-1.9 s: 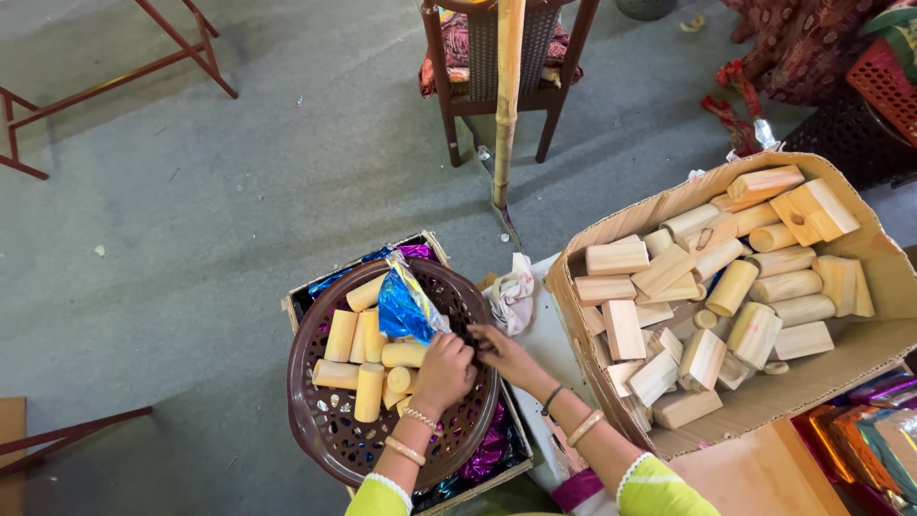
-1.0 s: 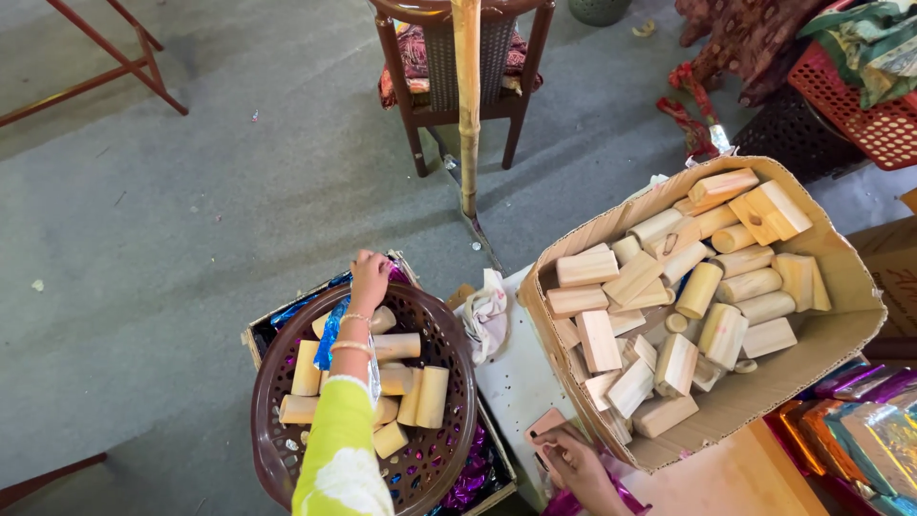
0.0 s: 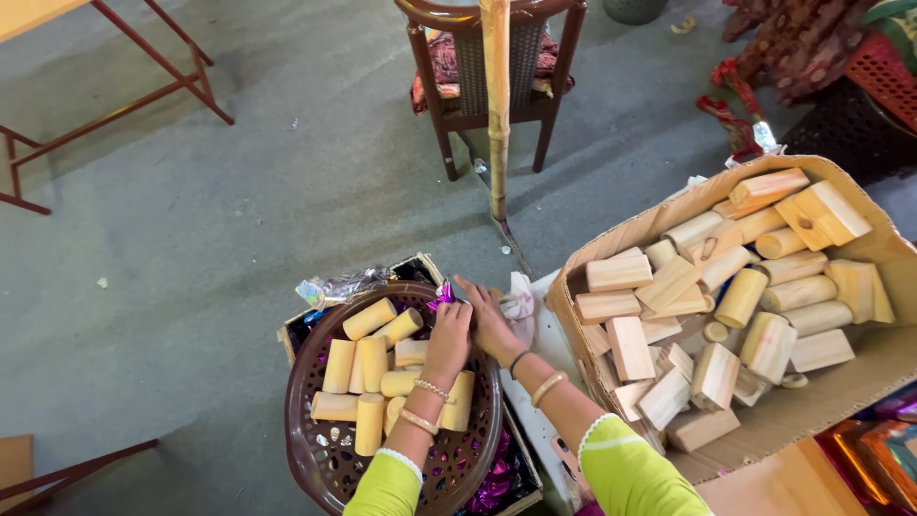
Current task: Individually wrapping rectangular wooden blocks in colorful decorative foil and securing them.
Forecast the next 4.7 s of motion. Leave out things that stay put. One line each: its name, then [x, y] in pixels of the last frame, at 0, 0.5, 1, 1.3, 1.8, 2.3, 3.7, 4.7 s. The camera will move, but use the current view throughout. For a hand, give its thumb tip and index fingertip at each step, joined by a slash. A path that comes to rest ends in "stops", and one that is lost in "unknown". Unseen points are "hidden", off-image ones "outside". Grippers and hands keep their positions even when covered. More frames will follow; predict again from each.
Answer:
blue and silver foil sheet: [344, 287] [348, 249] [423, 232] [418, 244] [417, 229] [359, 213] [373, 291] [490, 387]
crumpled magenta foil piece: [444, 297] [452, 291] [449, 287] [478, 268] [511, 296] [530, 346] [473, 416] [574, 421]
left hand: [466, 322]/[470, 314] [377, 268]/[351, 265] [398, 250]/[404, 236] [404, 257]/[397, 266] [400, 261]/[402, 256] [365, 235]/[368, 226] [373, 308]/[355, 300] [469, 407]/[467, 380]
right hand: [467, 317]/[457, 277] [455, 308]/[454, 297] [461, 309]/[456, 292] [477, 289]/[473, 274] [514, 298]/[505, 289] [526, 348]/[524, 339] [491, 414]/[476, 392] [576, 410]/[554, 401]

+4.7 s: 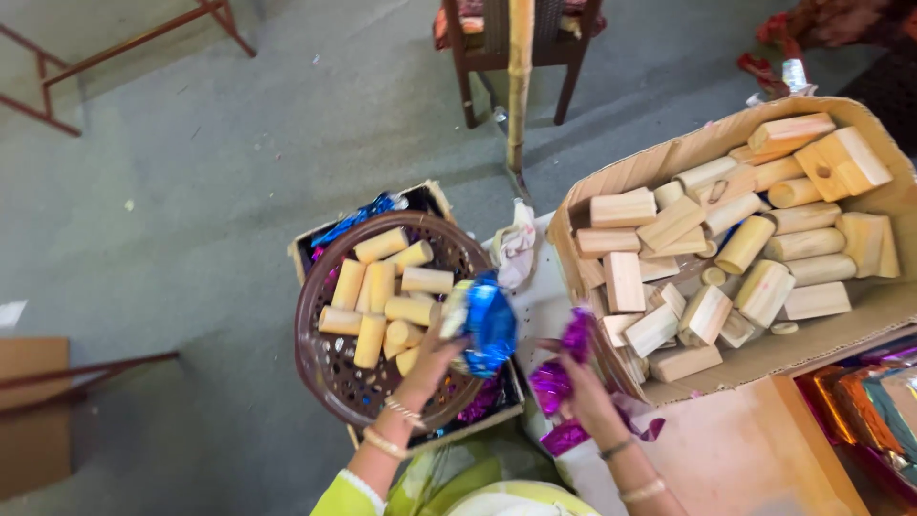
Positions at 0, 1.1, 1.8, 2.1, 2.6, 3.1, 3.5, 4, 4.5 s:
blue and silver foil sheet: [483, 324] [652, 470] outside outside [687, 497] outside [645, 452] [629, 426] [600, 464]
crumpled magenta foil piece: [562, 365] outside outside outside outside outside outside [645, 461] [655, 456]
left hand: [460, 337]/[462, 315] [626, 455]/[632, 409] [619, 502]/[651, 495] outside/[658, 509] [626, 424]/[633, 420] outside/[680, 511] [583, 493]/[631, 465] [585, 482]/[595, 465] [615, 446]/[615, 413]
right hand: [564, 355]/[545, 346] outside outside outside outside outside outside [665, 465]/[630, 446] [618, 449]/[622, 431]

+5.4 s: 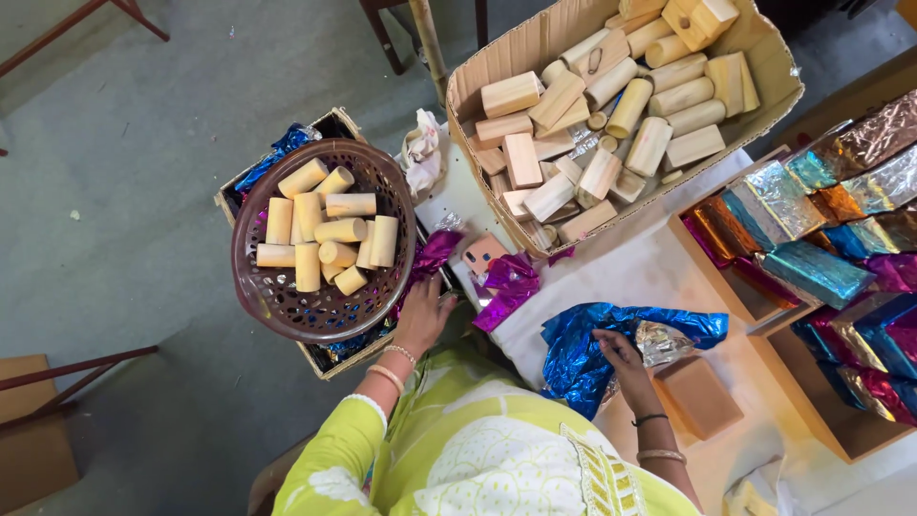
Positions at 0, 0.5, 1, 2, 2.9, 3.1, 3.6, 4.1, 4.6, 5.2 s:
blue and silver foil sheet: [619, 344] [619, 347] [618, 348] [628, 349] [641, 344] [641, 357] [628, 399] [638, 382] [656, 348] [650, 344]
crumpled magenta foil piece: [434, 254] [423, 273] [412, 291] [419, 280] stops
left hand: [454, 300]/[438, 274] [426, 269]/[411, 262] [449, 303]/[436, 280] [569, 342]/[597, 331] [569, 367]/[601, 347] [564, 391]/[594, 359] [600, 347]/[607, 346] [647, 314]/[655, 312] [648, 312]/[653, 296] [628, 389]/[660, 369]
right hand: [602, 343]/[594, 332] [601, 346]/[593, 336] [602, 349]/[593, 337] [627, 400]/[648, 378] [665, 440]/[669, 410] [645, 441]/[649, 434] [686, 461]/[674, 468] [689, 435]/[690, 425] [708, 402]/[711, 396] [704, 409]/[735, 409]

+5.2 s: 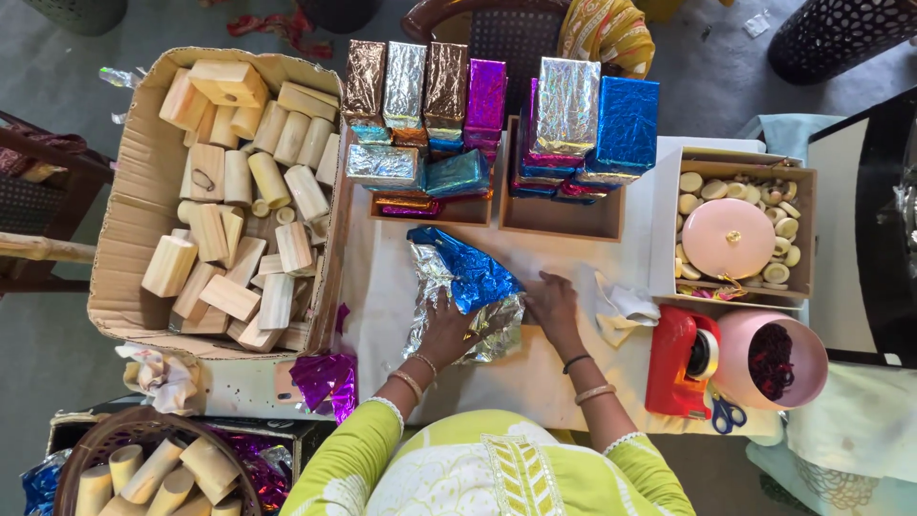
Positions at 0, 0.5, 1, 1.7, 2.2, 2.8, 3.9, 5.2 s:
blue and silver foil sheet: [464, 294] [469, 296] [472, 303] [471, 305] [482, 305] [477, 310] [466, 312] [470, 300]
brown rectangular wooden block: hidden [548, 305] [578, 309] stops
left hand: [482, 338]/[484, 302] [488, 343]/[486, 305] [484, 361]/[492, 336] [462, 317]/[469, 285] [467, 340]/[478, 298] [457, 405]/[464, 383] [483, 331]/[485, 311] [479, 319]/[487, 272]
right hand: [533, 294]/[546, 273] [544, 337]/[559, 288] [497, 343]/[494, 334] [494, 337]/[494, 316] [516, 287]/[534, 266] [505, 342]/[499, 290] [499, 296]/[501, 260] [503, 253]/[512, 253]

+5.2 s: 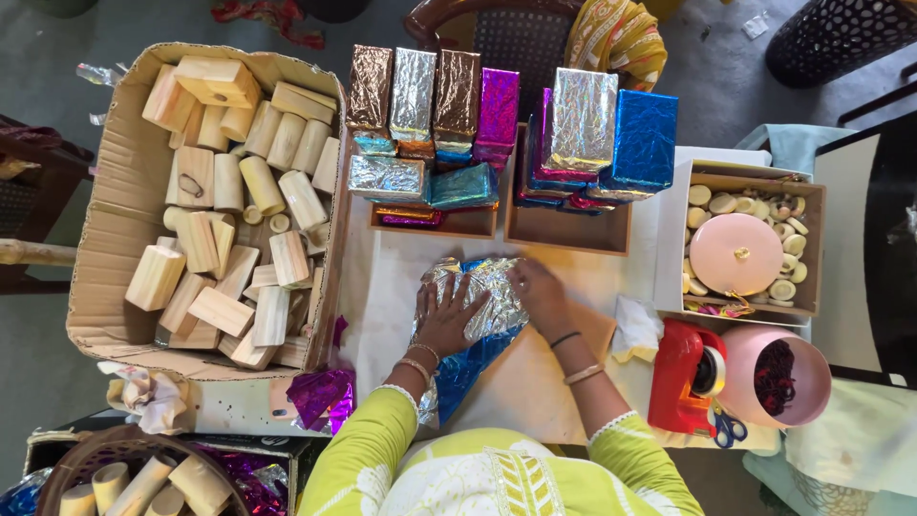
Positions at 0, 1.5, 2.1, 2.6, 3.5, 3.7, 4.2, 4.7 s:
blue and silver foil sheet: [470, 322] [465, 321] [462, 327] [466, 329] [471, 322] [482, 318] [491, 326] [512, 328]
brown rectangular wooden block: [590, 330] [590, 330] [571, 321] [565, 351] [504, 311] [515, 309] [526, 305] [547, 325]
left hand: [478, 339]/[488, 292] [484, 345]/[489, 291] [488, 354]/[498, 321] [511, 377]/[516, 331] [529, 374]/[542, 360] [523, 391]/[543, 372] [534, 441]/[550, 403] [514, 356]/[524, 299]
right hand: [507, 276]/[516, 275] [489, 281]/[490, 263] [572, 334]/[590, 296] [564, 371]/[582, 344] [499, 328]/[516, 306] [512, 328]/[524, 296] [523, 327]/[519, 301] [560, 342]/[572, 310]

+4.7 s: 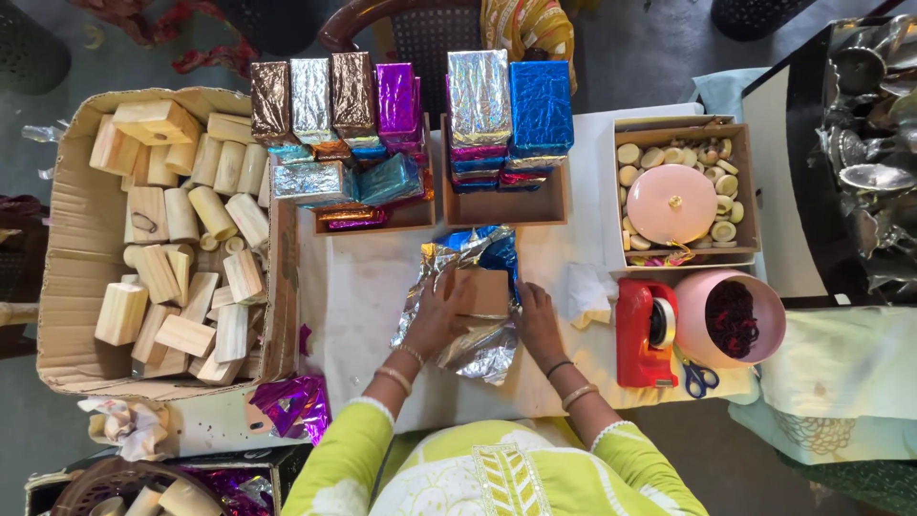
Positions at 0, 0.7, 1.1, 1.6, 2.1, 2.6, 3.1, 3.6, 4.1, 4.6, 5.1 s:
blue and silver foil sheet: [466, 305] [476, 299] [474, 317] [475, 317] [479, 322] [465, 322] stops
brown rectangular wooden block: [483, 292] [479, 290] [479, 290] [480, 299] [480, 304] [464, 311] hidden hidden hidden hidden hidden
left hand: [468, 331]/[465, 274] [433, 310]/[418, 284] [433, 346]/[425, 328] [460, 326]/[455, 272] [462, 334]/[456, 282] [432, 292]/[442, 270] [430, 327]/[440, 309] [404, 338]/[417, 324] [457, 338]/[462, 315] [458, 339]/[472, 319] [471, 343]/[468, 332]
right hand: [514, 313]/[519, 279] [529, 288]/[530, 271] [521, 281]/[522, 259] [513, 281]/[516, 261] [533, 253]/[537, 249] [481, 318]/[478, 280] [506, 334]/[496, 319] [509, 334]/[500, 325] stops

